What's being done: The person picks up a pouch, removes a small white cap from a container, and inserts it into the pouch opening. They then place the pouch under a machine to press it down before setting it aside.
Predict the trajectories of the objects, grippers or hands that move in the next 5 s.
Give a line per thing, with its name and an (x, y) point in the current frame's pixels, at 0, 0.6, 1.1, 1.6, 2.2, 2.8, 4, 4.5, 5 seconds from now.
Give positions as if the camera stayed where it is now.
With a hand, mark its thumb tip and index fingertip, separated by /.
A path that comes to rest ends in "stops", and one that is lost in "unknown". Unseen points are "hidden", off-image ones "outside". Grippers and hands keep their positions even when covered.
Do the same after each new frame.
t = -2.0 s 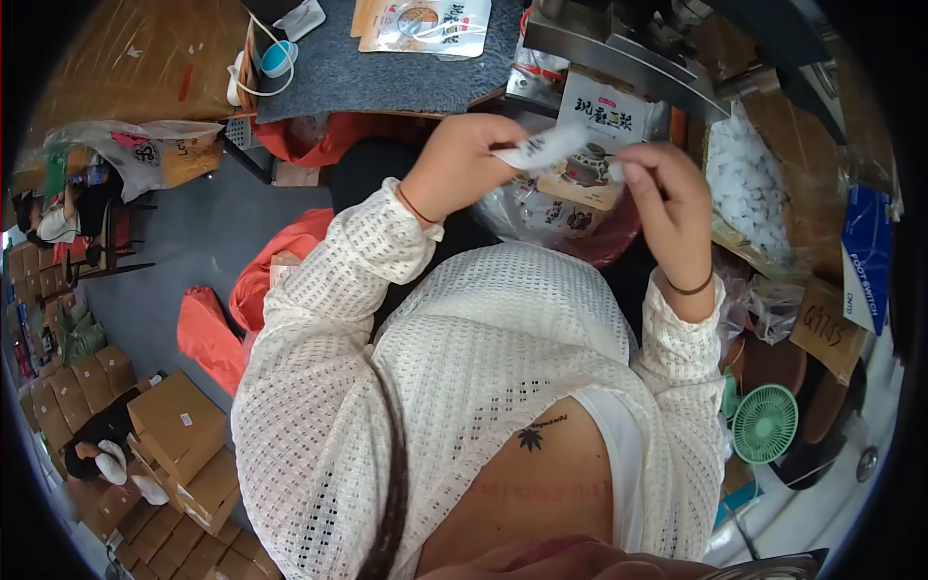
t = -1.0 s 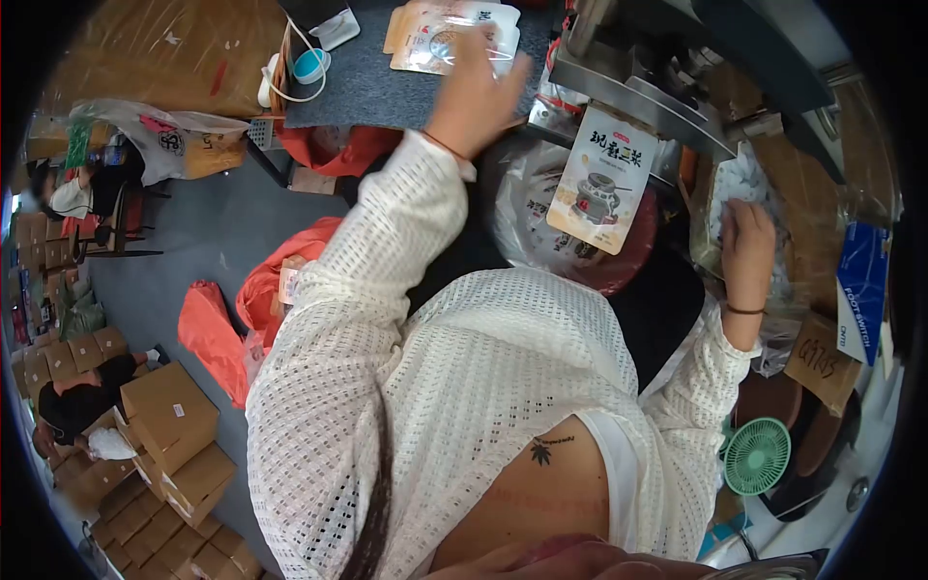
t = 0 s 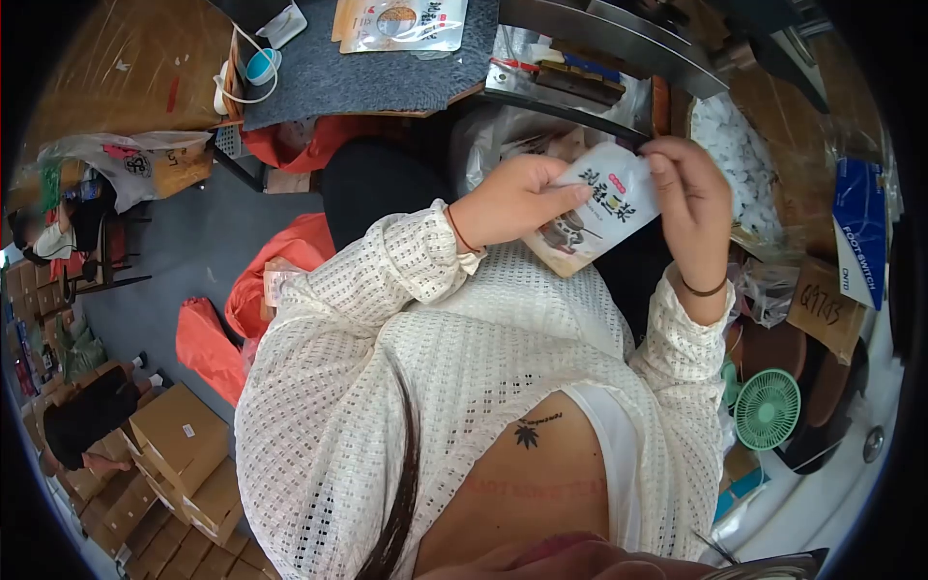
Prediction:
printed soy milk pouch: (592, 209) (583, 178) (569, 132) (569, 132) hidden hidden hidden hidden hidden
printed soy milk pouch: (405, 23) (405, 23) (402, 15) (388, 38) (569, 162) (613, 213) (569, 119) (569, 119) hidden
printed soy milk pouch: hidden hidden hidden hidden (391, 36) (391, 36) (421, 72) (570, 176) (565, 131)
small white spout cap: (645, 161) (611, 103) hidden hidden hidden hidden hidden hidden hidden
small white spout cap: hidden hidden hidden hidden (643, 160) (665, 166) hidden hidden hidden
small white spout cap: hidden hidden hidden hidden hidden hidden (685, 166) (611, 129) hidden
left hand: (587, 193)/(588, 199) (584, 183)/(595, 174) (448, 0)/outside (419, 51)/(378, 8) (552, 170)/(549, 160) (607, 205)/(604, 212) (446, 105)/(443, 67) (562, 176)/(561, 177) (577, 130)/(586, 124)
right hand: (657, 153)/(654, 148) (721, 169)/(734, 146) (703, 172)/(709, 162) (722, 161)/(725, 149) (644, 169)/(646, 152) (666, 169)/(664, 159) (692, 164)/(682, 155) (615, 140)/(613, 126) (716, 161)/(719, 146)

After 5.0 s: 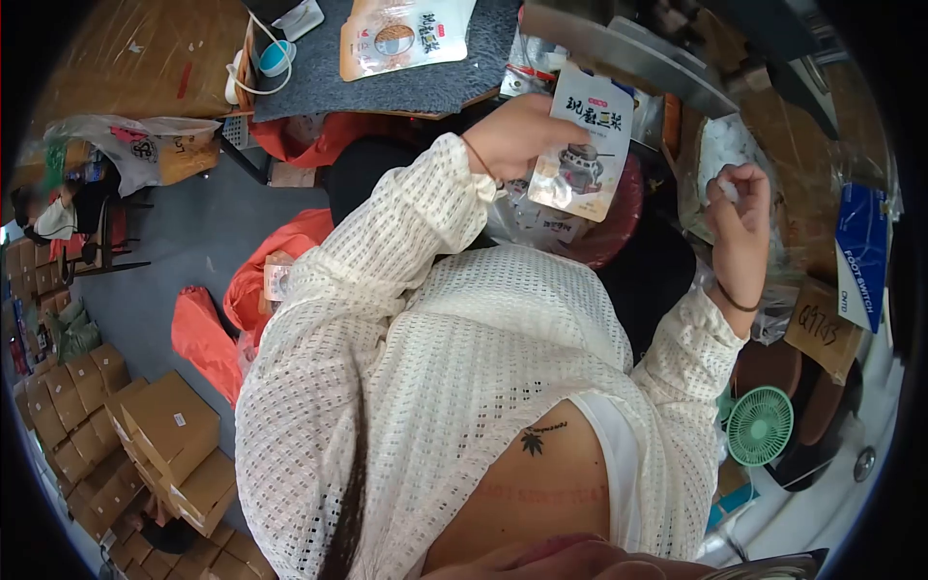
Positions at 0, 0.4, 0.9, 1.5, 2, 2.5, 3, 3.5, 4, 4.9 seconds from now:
printed soy milk pouch: (406, 33) (406, 30) (558, 160) (614, 223) (603, 222) (595, 166) (595, 166) hidden hidden hidden
printed soy milk pouch: hidden hidden (410, 34) (410, 34) (410, 34) (443, 30) (435, 111) (607, 247) (623, 261) (622, 238)
small white spout cap: hidden hidden (638, 147) (670, 186) (643, 154) hidden hidden hidden hidden hidden
left hand: (590, 142)/(599, 136) (449, 69)/(433, 29) (538, 172)/(539, 160) (606, 222)/(604, 221) (603, 229)/(614, 223) (451, 57)/(448, 36) (427, 119)/(426, 107) (588, 229)/(585, 230) (606, 242)/(603, 243) (600, 241)/(598, 243)
right hand: (725, 181)/(729, 166) (735, 185)/(730, 165) (641, 157)/(636, 142) (678, 177)/(674, 170) (718, 174)/(709, 164) (683, 203)/(693, 194) (677, 208)/(674, 198) (651, 287)/(656, 275) (699, 268)/(703, 254) (678, 201)/(683, 189)

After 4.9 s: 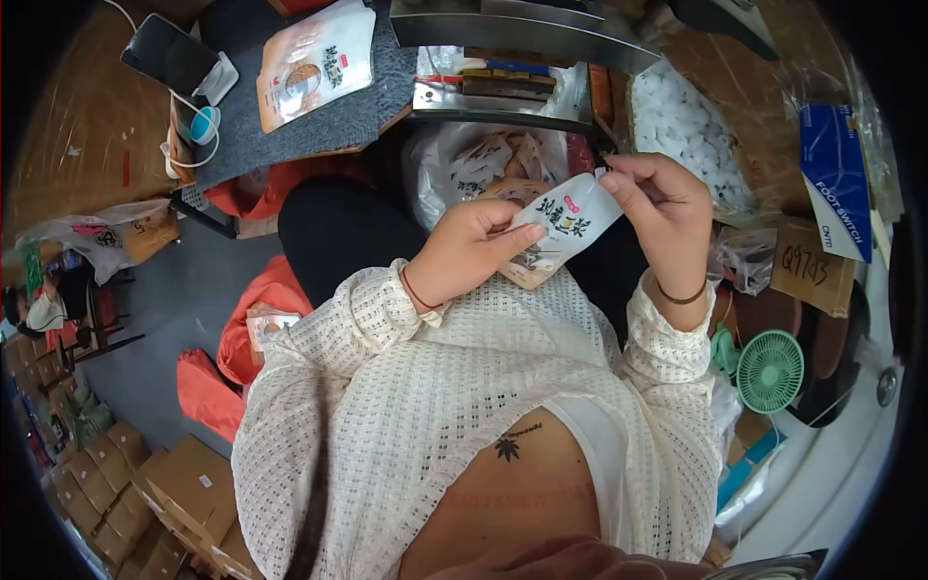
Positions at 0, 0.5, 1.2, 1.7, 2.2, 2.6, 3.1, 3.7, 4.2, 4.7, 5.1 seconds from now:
printed soy milk pouch: (560, 229) (565, 230) (500, 144) (500, 144) hidden hidden hidden hidden hidden hidden hidden
printed soy milk pouch: (315, 67) (315, 67) (315, 67) (431, 154) (525, 214) (503, 145) (500, 142) hidden hidden hidden hidden
printed soy milk pouch: hidden hidden hidden (309, 87) (309, 87) (309, 87) (403, 124) (519, 222) (504, 141) (504, 141) hidden
printed soy milk pouch: hidden hidden hidden hidden hidden hidden (313, 70) (313, 70) (313, 70) (415, 137) (514, 195)
small white spout cap: hidden hidden (642, 157) (518, 176) (578, 142) hidden hidden hidden hidden hidden hidden
left hand: (539, 236)/(542, 237) (550, 238)/(561, 242) (427, 99)/(405, 79) (415, 171)/(421, 152) (527, 213)/(537, 206) (491, 122)/(489, 106) (389, 157)/(390, 132) (529, 211)/(539, 207) (465, 102)/(448, 85) (391, 156)/(390, 147) (510, 192)/(514, 188)
right hand: (610, 176)/(613, 162) (611, 159)/(603, 153) (640, 156)/(641, 143) (539, 162)/(531, 156) (612, 141)/(598, 114) (668, 145)/(675, 130) (664, 141)/(663, 136) (594, 143)/(583, 120) (664, 136)/(659, 116) (669, 138)/(669, 116) (550, 150)/(545, 138)

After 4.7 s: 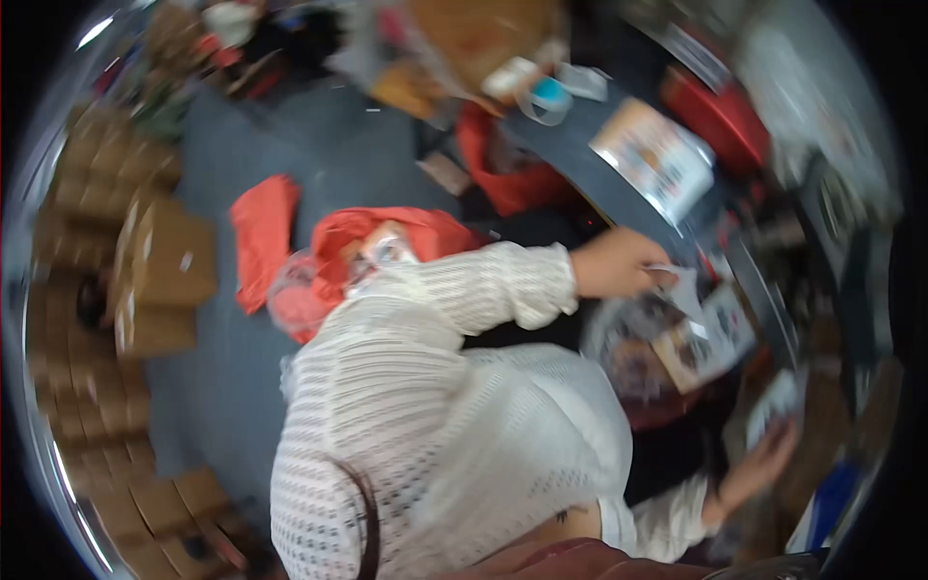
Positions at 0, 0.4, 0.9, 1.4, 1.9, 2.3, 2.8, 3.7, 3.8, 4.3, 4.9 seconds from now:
printed soy milk pouch: (677, 289) (693, 380) (700, 403) (717, 340) (726, 343) (726, 343) hidden hidden hidden hidden hidden
printed soy milk pouch: (652, 159) (652, 159) (652, 159) (652, 159) (648, 216) (674, 338) (684, 388) (708, 342) (708, 342) hidden hidden
printed soy milk pouch: hidden hidden hidden hidden (673, 171) (673, 171) (673, 171) (688, 257) (692, 272) (691, 385) (688, 415)
small white spout cap: hidden hidden hidden hidden hidden (740, 391) (739, 365) hidden hidden hidden hidden
left hand: (660, 284)/(661, 277) (691, 376)/(689, 373) (700, 405)/(689, 406) (718, 334)/(724, 332) (647, 242)/(669, 214) (664, 339)/(672, 332) (681, 396)/(686, 396) (659, 260)/(670, 249) (671, 272)/(677, 274) (669, 378)/(672, 374) (684, 407)/(679, 407)
right hand: (771, 422)/(782, 410) (736, 379)/(740, 371) (737, 396)/(741, 385) (757, 429)/(774, 422) (763, 436)/(773, 430) (749, 399)/(752, 390) (769, 416)/(778, 403) (748, 438)/(758, 427) (750, 436)/(760, 424) (778, 431)/(790, 417) (742, 404)/(742, 402)

